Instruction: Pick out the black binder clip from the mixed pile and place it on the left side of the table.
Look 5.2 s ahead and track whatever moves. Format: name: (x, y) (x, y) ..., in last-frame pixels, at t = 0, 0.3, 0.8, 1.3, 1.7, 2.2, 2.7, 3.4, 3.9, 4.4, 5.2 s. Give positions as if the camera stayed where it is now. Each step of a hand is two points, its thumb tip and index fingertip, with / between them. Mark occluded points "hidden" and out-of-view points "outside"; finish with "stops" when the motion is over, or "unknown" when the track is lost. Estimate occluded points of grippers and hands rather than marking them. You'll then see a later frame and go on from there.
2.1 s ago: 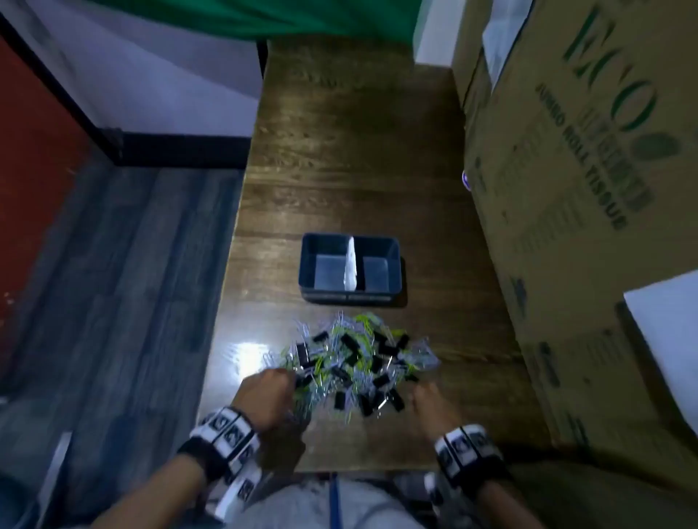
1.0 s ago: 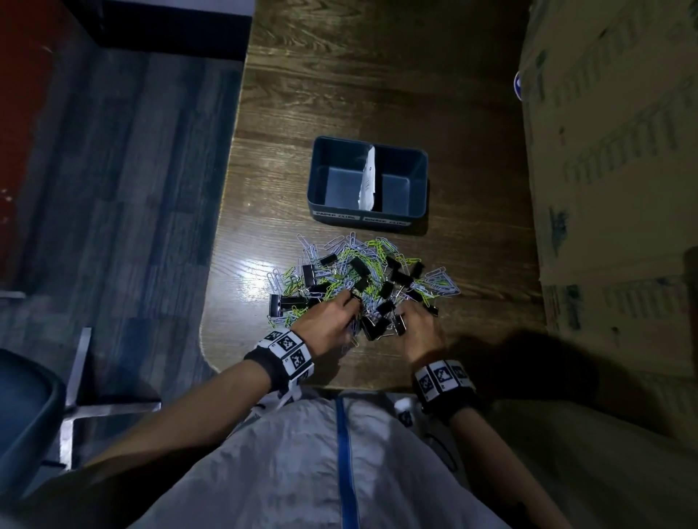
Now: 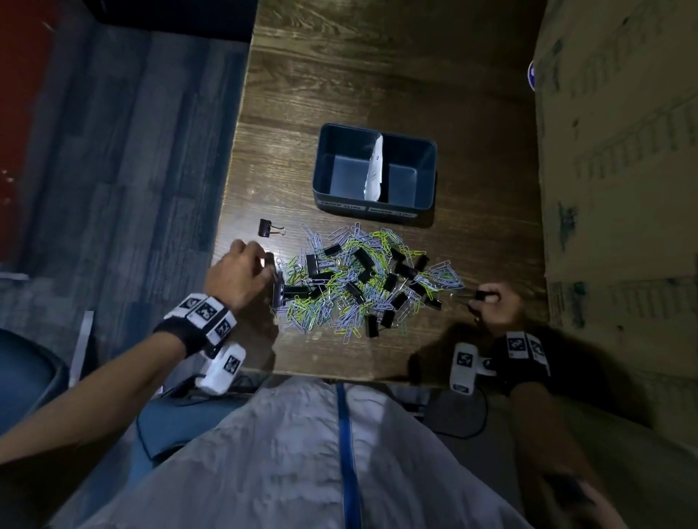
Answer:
black binder clip: (278, 293) (280, 293) (280, 285) (281, 277) (248, 277) (259, 283) (259, 283) (259, 283) (259, 283) (259, 283) (260, 289)
black binder clip: hidden hidden hidden hidden (334, 244) (334, 244) (335, 248) (349, 252) (325, 250) (254, 247) (250, 256)
black binder clip: (433, 303) (433, 301) (419, 300) (449, 290) (467, 289) hidden hidden hidden hidden hidden hidden
black binder clip: hidden hidden hidden hidden (392, 297) (395, 296) (496, 285) (484, 286) stops
black binder clip: (421, 263) (421, 263) (421, 263) (421, 263) (421, 263) (421, 263) (421, 263) (415, 261) (420, 266) (468, 258) (467, 264)
left hand: (275, 269)/(262, 257) (300, 311)/(294, 285) (303, 303)/(307, 290) (291, 281)/(297, 271) (242, 276)/(250, 272) (347, 285)/(345, 270) (336, 271)/(339, 243) (347, 269)/(349, 252) (338, 257)/(335, 248) (254, 257)/(255, 249) (268, 301)/(251, 285)
right hand: (471, 306)/(478, 293) (434, 309)/(441, 300) (402, 306)/(416, 293) (446, 295)/(445, 286) (461, 289)/(458, 279) (401, 292)/(401, 284) (489, 287)/(493, 283) (412, 276)/(411, 254) (414, 267)/(414, 264) (471, 255)/(471, 245) (425, 273)/(424, 264)

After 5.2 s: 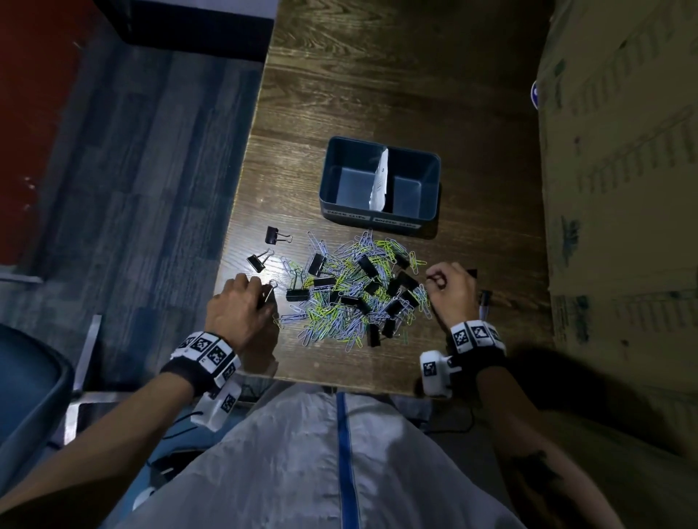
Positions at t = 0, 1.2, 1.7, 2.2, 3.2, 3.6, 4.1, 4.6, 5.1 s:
black binder clip: (316, 264) (327, 260) (339, 261) (276, 230) (283, 251) stops
black binder clip: hidden hidden hidden hidden (335, 280) (352, 270) (295, 252) (261, 261) (265, 266)
black binder clip: (368, 266) (376, 274) (439, 260) (472, 255) (467, 259) stops
black binder clip: hidden hidden (409, 280) (409, 280) (398, 281) (398, 284) (419, 272) (481, 263) (482, 267)
left hand: (272, 306)/(256, 290) (345, 275)/(345, 255) (341, 261)/(350, 256) (270, 238)/(274, 228) (334, 289)/(341, 257) (347, 287)/(351, 265) (306, 255)/(307, 249) (259, 268)/(264, 261) (294, 290)/(298, 264)
right hand: (428, 283)/(427, 274) (379, 284)/(372, 272) (432, 268)/(430, 255) (469, 262)/(471, 248) (394, 298)/(393, 268) (397, 292)/(398, 276) (412, 280)/(410, 266) (481, 272)/(482, 261) (443, 298)/(450, 284)

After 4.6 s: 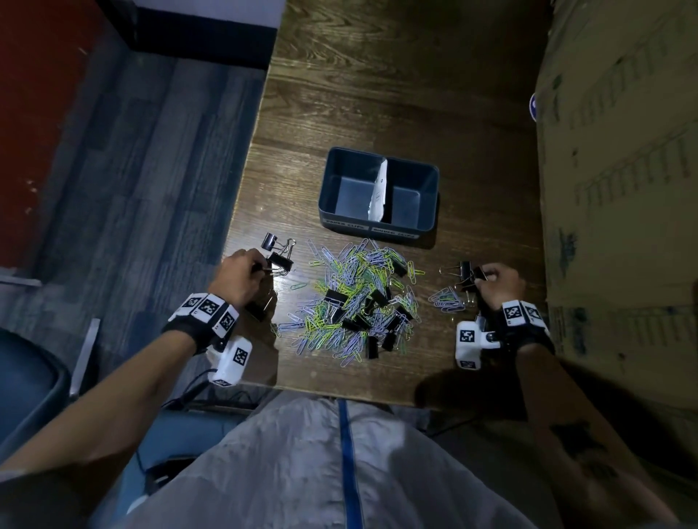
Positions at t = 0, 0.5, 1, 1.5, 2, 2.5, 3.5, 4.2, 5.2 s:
pile of colored paper clips: (353, 300) (353, 300) (365, 301) (369, 301) (374, 296) (365, 295) stops
black binder clip: hidden hidden hidden hidden (361, 289) (376, 286) (332, 276) (333, 280) (305, 264)
black binder clip: (399, 268) (399, 268) (399, 268) (399, 268) (397, 269) (393, 269) (391, 272) (388, 272) (437, 260)
left hand: (258, 277)/(263, 269) (292, 298)/(296, 273) (325, 305)/(332, 278) (340, 290)/(338, 258) (355, 297)/(356, 280) (374, 316)/(385, 287) (345, 283)/(337, 266) (336, 294)/(332, 271) (312, 272)/(314, 261)
right hand: (479, 282)/(480, 271) (440, 308)/(448, 295) (425, 317)/(426, 296) (408, 306)/(426, 285) (397, 281)/(402, 263) (394, 280)/(392, 260) (392, 280)/(393, 266) (377, 280)/(388, 277) (424, 262)/(430, 254)

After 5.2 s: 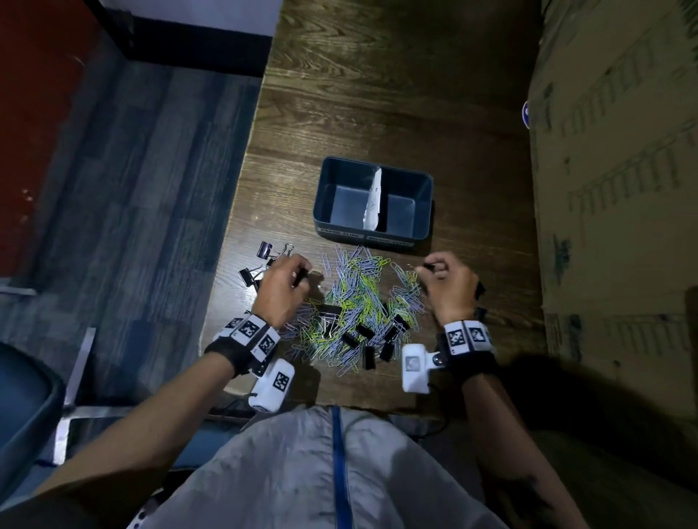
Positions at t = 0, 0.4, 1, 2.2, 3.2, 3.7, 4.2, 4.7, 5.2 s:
black binder clip: (300, 274) (267, 268) (261, 272) (261, 272) (261, 272) (261, 272) (261, 272) hidden hidden
black binder clip: (329, 310) (329, 310) (329, 310) (343, 300) (338, 303) (341, 304) (338, 290) (275, 263) (261, 266)
black binder clip: (432, 267) (478, 293) hidden hidden hidden hidden hidden hidden hidden
black binder clip: (387, 351) (387, 351) (387, 351) (387, 335) (475, 301) (478, 307) (474, 308) (474, 308) hidden
black binder clip: (365, 332) (365, 332) (365, 332) (365, 332) (365, 332) (365, 332) (372, 326) (393, 312) (476, 296)
left hand: (307, 282)/(310, 270) (268, 274)/(269, 262) (278, 362)/(275, 339) (337, 333)/(336, 311) (334, 293)/(328, 289) (347, 312)/(341, 297) (341, 297)/(344, 280) (273, 267)/(277, 259) (260, 273)/(256, 261)
right hand: (419, 270)/(425, 262) (474, 300)/(477, 292) (397, 350)/(416, 333) (379, 344)/(384, 333) (469, 306)/(472, 303) (469, 310)/(471, 303) (364, 332)/(370, 314) (379, 318)/(383, 307) (472, 299)/(475, 292)

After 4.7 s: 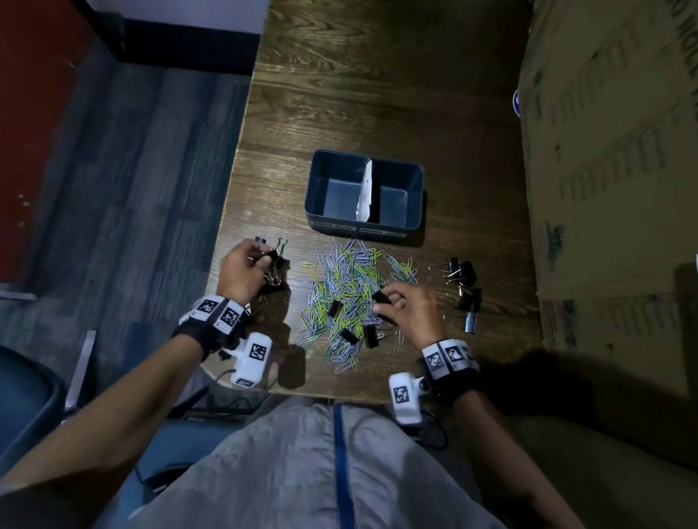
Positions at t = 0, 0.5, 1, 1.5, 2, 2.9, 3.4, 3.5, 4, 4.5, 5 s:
black binder clip: (268, 257) (255, 261) stops
black binder clip: (334, 309) (334, 309) (334, 309) (344, 306) (343, 306) (263, 260) (266, 267) (267, 269) (270, 275) stops
black binder clip: (349, 336) (349, 336) (349, 336) (349, 336) (349, 336) (349, 336) (349, 336) (349, 336) (358, 327) (363, 321) (315, 298)
black binder clip: (382, 298) (467, 282) hidden hidden hidden hidden hidden hidden hidden hidden hidden
black binder clip: (371, 336) (371, 336) (371, 336) (369, 333) (380, 318) (469, 274) stops
left hand: (267, 261)/(270, 253) (254, 267)/(250, 256) (310, 331)/(302, 331) (337, 323)/(346, 299) (348, 320)/(350, 303) (260, 258)/(260, 253) (298, 297)/(292, 283) (305, 307)/(295, 289) (356, 331)/(355, 311) (338, 331)/(367, 311) (320, 306)/(322, 298)
right hand: (374, 309)/(377, 298) (466, 288)/(469, 281) (396, 326)/(401, 316) (366, 353)/(365, 324) (368, 330)/(376, 308) (471, 278)/(473, 274) (449, 283)/(463, 270) (421, 297)/(424, 286) (385, 326)/(384, 310) (395, 316)/(395, 313) (388, 331)/(391, 316)

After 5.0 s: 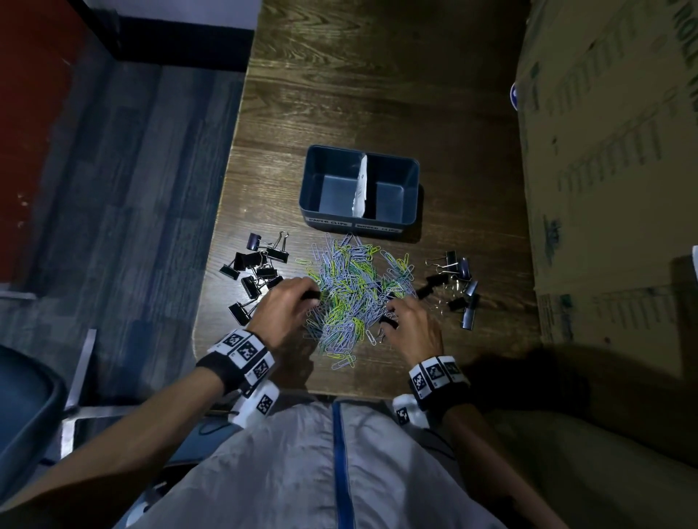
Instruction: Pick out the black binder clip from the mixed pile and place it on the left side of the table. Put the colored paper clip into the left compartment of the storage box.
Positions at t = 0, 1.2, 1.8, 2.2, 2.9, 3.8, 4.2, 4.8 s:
black binder clip: (311, 294) (273, 317) (273, 317) (273, 317) (273, 317) (273, 317) hidden hidden
black binder clip: (388, 321) (397, 301) (397, 305) (395, 310) (435, 312) (458, 286) hidden hidden
left hand: (315, 303)/(317, 294) (346, 322)/(370, 298) (360, 312)/(368, 293) (387, 295)/(381, 276) (385, 303)/(373, 275) (261, 269)/(246, 254) (319, 298)/(316, 263) (340, 293)/(324, 255)
right hand: (385, 327)/(388, 312) (413, 306)/(408, 295) (393, 320)/(395, 302) (387, 322)/(400, 313) (421, 314)/(427, 310) (455, 296)/(456, 282) (407, 293)/(409, 273) (367, 273)/(386, 247)

